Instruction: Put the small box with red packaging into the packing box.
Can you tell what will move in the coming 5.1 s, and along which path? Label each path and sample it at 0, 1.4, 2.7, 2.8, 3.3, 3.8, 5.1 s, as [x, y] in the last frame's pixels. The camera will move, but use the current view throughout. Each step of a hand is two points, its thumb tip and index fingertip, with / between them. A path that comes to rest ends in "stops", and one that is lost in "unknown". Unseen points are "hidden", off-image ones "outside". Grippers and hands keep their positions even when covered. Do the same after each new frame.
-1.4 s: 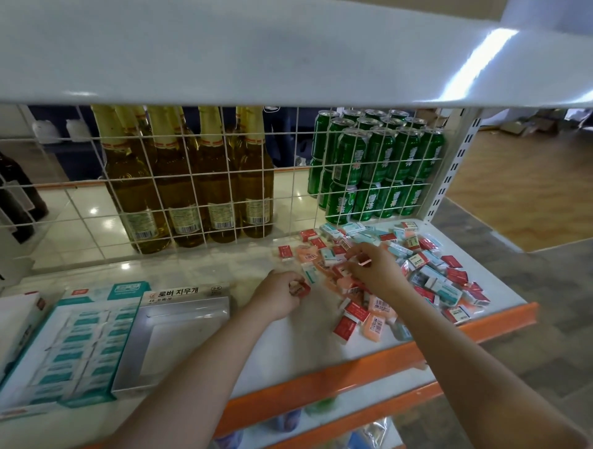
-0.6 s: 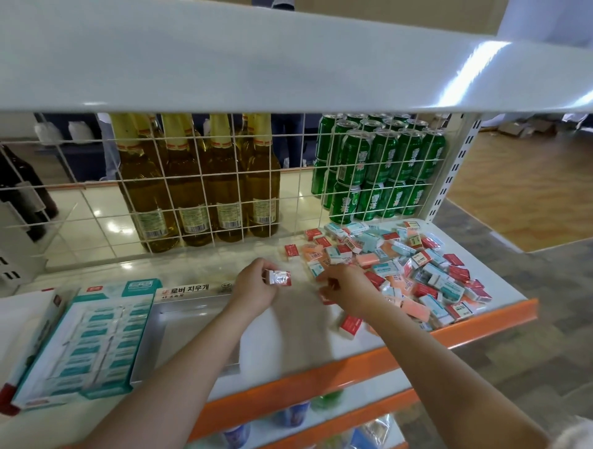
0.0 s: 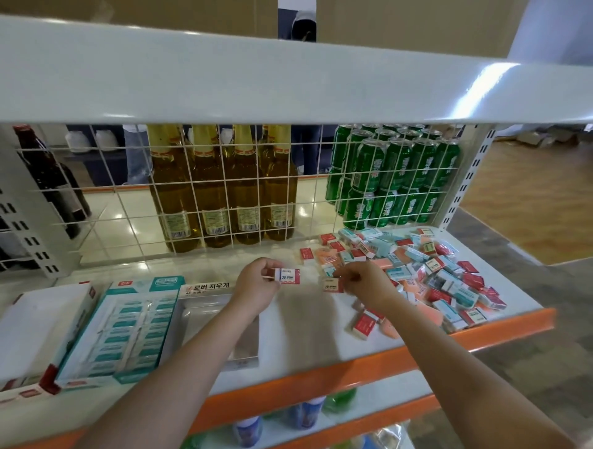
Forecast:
small red-and-white eraser box: [288, 276] [14, 312] hidden hidden hidden hidden hidden
small red-and-white eraser box: [333, 285] [98, 299] [19, 371] [27, 367] [45, 367] hidden hidden
small red-and-white eraser box: [364, 325] [364, 325] [364, 325] [364, 325] [364, 325] [364, 325] [336, 312]
left hand: [276, 280]/[283, 264] [34, 305]/[49, 290] [18, 364]/[37, 333] [30, 394]/[44, 353] [51, 390]/[64, 340] [186, 317]/[191, 305] [340, 313]/[326, 311]
right hand: [346, 281]/[334, 278] [112, 290]/[107, 283] [73, 314]/[72, 311] [79, 312]/[77, 309] [145, 318]/[142, 316] [281, 304]/[272, 306] [389, 310]/[382, 308]

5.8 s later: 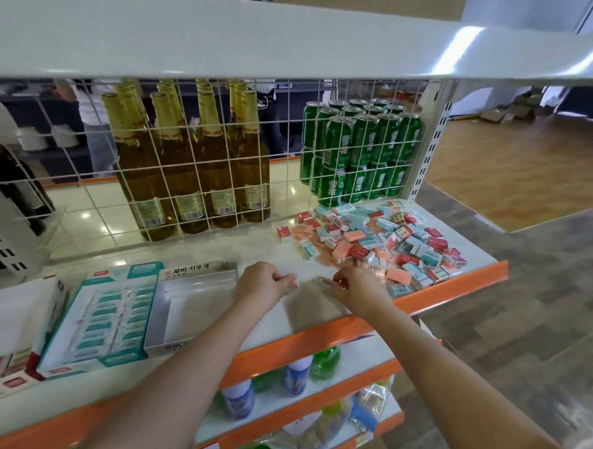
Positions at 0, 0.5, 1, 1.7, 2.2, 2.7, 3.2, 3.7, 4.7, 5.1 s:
small red-and-white eraser box: [281, 277] [288, 286] [286, 274] [281, 286] [291, 286] [285, 283] [248, 273] [100, 289] outside outside
small red-and-white eraser box: [329, 283] [336, 285] [330, 270] [320, 278] [327, 284] [316, 280] [282, 268] [145, 283] [11, 334] [21, 335]
left hand: [296, 272]/[282, 289] [285, 288]/[275, 295] [280, 281]/[285, 274] [285, 283]/[278, 274] [282, 286]/[285, 277] [267, 285]/[277, 275] [230, 275]/[242, 260] [82, 288]/[98, 268] outside outside
right hand: [331, 282]/[334, 282] [345, 283]/[342, 278] [340, 266]/[334, 258] [335, 272]/[326, 265] [343, 278]/[332, 272] [330, 271]/[319, 266] [298, 263]/[288, 256] [163, 273]/[156, 268] [27, 312]/[28, 325] [31, 317]/[38, 305]

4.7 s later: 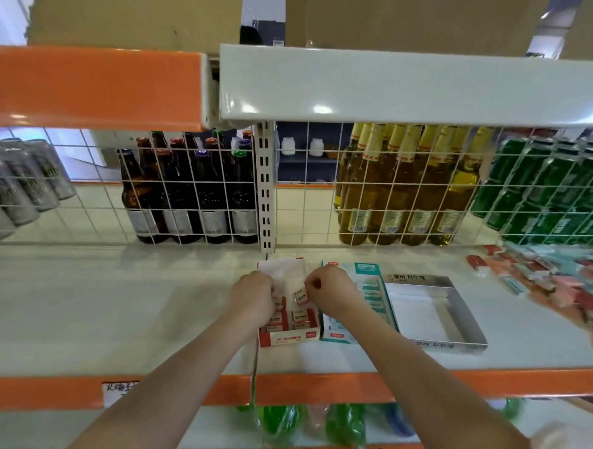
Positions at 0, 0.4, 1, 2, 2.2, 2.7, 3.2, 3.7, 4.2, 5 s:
small red-and-white eraser box: [478, 264] [478, 264] [478, 264] [478, 264] [478, 264] [478, 264] [478, 259] [473, 268] [467, 277] [483, 281]
small red-and-white eraser box: hidden hidden hidden hidden hidden hidden hidden [557, 265] [543, 266] [545, 266]
left hand: [264, 290]/[271, 289] [266, 282]/[273, 274] [291, 291]/[291, 296] [358, 267]/[360, 258] [412, 276]/[412, 271] [471, 283]/[466, 274] [512, 280]/[495, 255] [499, 276]/[485, 275] [482, 278]/[467, 264] [487, 276]/[482, 268]
right hand: [311, 282]/[306, 292] [305, 286]/[302, 278] [318, 282]/[314, 280] [423, 283]/[411, 281] [468, 292]/[458, 287] [532, 292]/[519, 282] [565, 276]/[543, 261] [564, 270]/[555, 263] [556, 268]/[553, 271] [560, 265]/[548, 262]

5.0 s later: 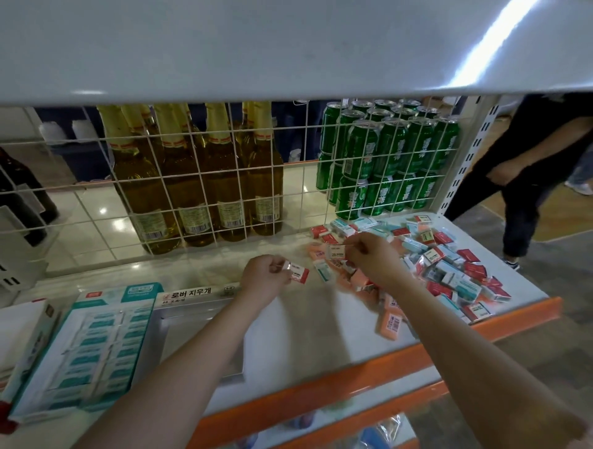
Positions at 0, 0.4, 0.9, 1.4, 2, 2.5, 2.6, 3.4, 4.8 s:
small red-and-white eraser box: [296, 272] [293, 273] [267, 282] [122, 304] outside outside outside outside outside
small red-and-white eraser box: [337, 252] [324, 274] [297, 283] [169, 304] [1, 351] outside [2, 355] [14, 357] [14, 357]
left hand: [285, 271]/[286, 262] [280, 278]/[283, 268] [251, 282]/[252, 270] [86, 303]/[96, 284] outside outside outside outside/[3, 326] [200, 297]/[210, 287]
right hand: [350, 248]/[343, 246] [339, 270]/[332, 266] [314, 277]/[305, 273] [188, 294]/[180, 290] [13, 330]/[12, 328] outside/[23, 333] [1, 341]/[24, 329] [24, 325]/[29, 313] [292, 296]/[285, 288]

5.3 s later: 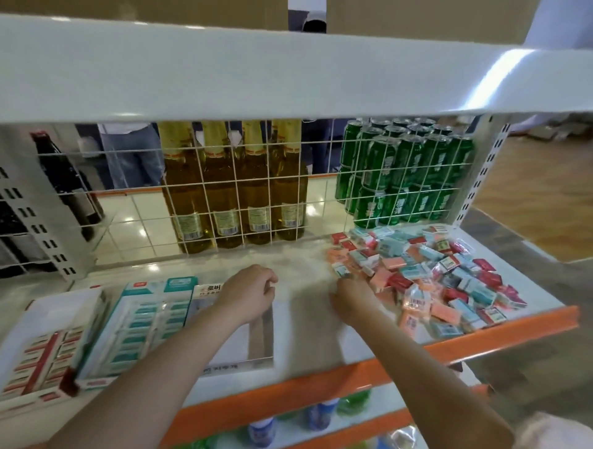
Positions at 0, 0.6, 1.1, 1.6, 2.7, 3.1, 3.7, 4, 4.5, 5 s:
small teal-and-white eraser box: hidden hidden [361, 257] [362, 268] [318, 290] [312, 286] [265, 283] [191, 288] [120, 340] [106, 348]
small teal-and-white eraser box: [342, 270] [346, 268] [392, 256] [395, 254] [362, 277] [349, 282] [306, 278] [242, 284] [170, 330] [158, 343]
left hand: [274, 282]/[280, 273] [283, 272]/[285, 259] [345, 269]/[357, 250] [353, 268]/[356, 264] [306, 282]/[307, 274] [295, 286]/[296, 277] [249, 276]/[253, 269] [172, 277]/[179, 271] [106, 327]/[125, 317] [119, 343]/[130, 328]
right hand: [341, 286]/[341, 287] [362, 272]/[353, 264] [399, 258]/[397, 248] [404, 255]/[401, 241] [380, 272]/[378, 291] [368, 277]/[356, 275] [322, 269]/[313, 266] [259, 272]/[250, 269] [170, 316]/[167, 317] [145, 354]/[166, 339]

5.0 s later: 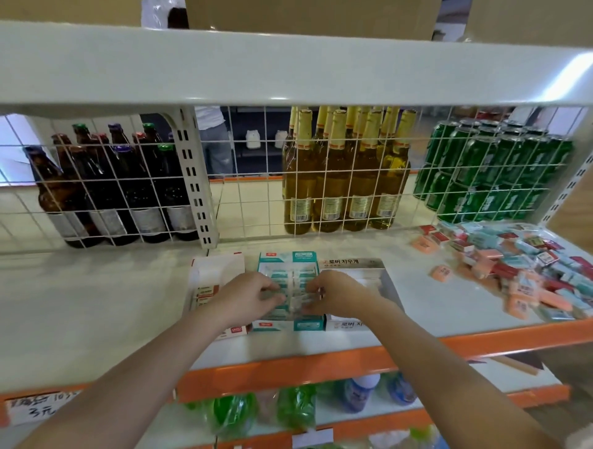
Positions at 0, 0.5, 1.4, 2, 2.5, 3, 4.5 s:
small teal-and-white eraser box: [274, 297] [284, 310] hidden hidden hidden hidden hidden
small red-and-white eraser box: hidden hidden hidden hidden [510, 269] [517, 249] [507, 254]
left hand: [285, 294]/[283, 285] [293, 324]/[289, 302] [306, 315]/[303, 299] [405, 282]/[406, 272] [451, 280]/[441, 279] [467, 251]/[461, 243] [452, 250]/[452, 244]
right hand: [302, 306]/[309, 297] [304, 317]/[305, 305] [317, 310]/[311, 289] [442, 285]/[431, 273] [511, 269]/[515, 276] [522, 251]/[520, 241] [513, 258]/[512, 249]

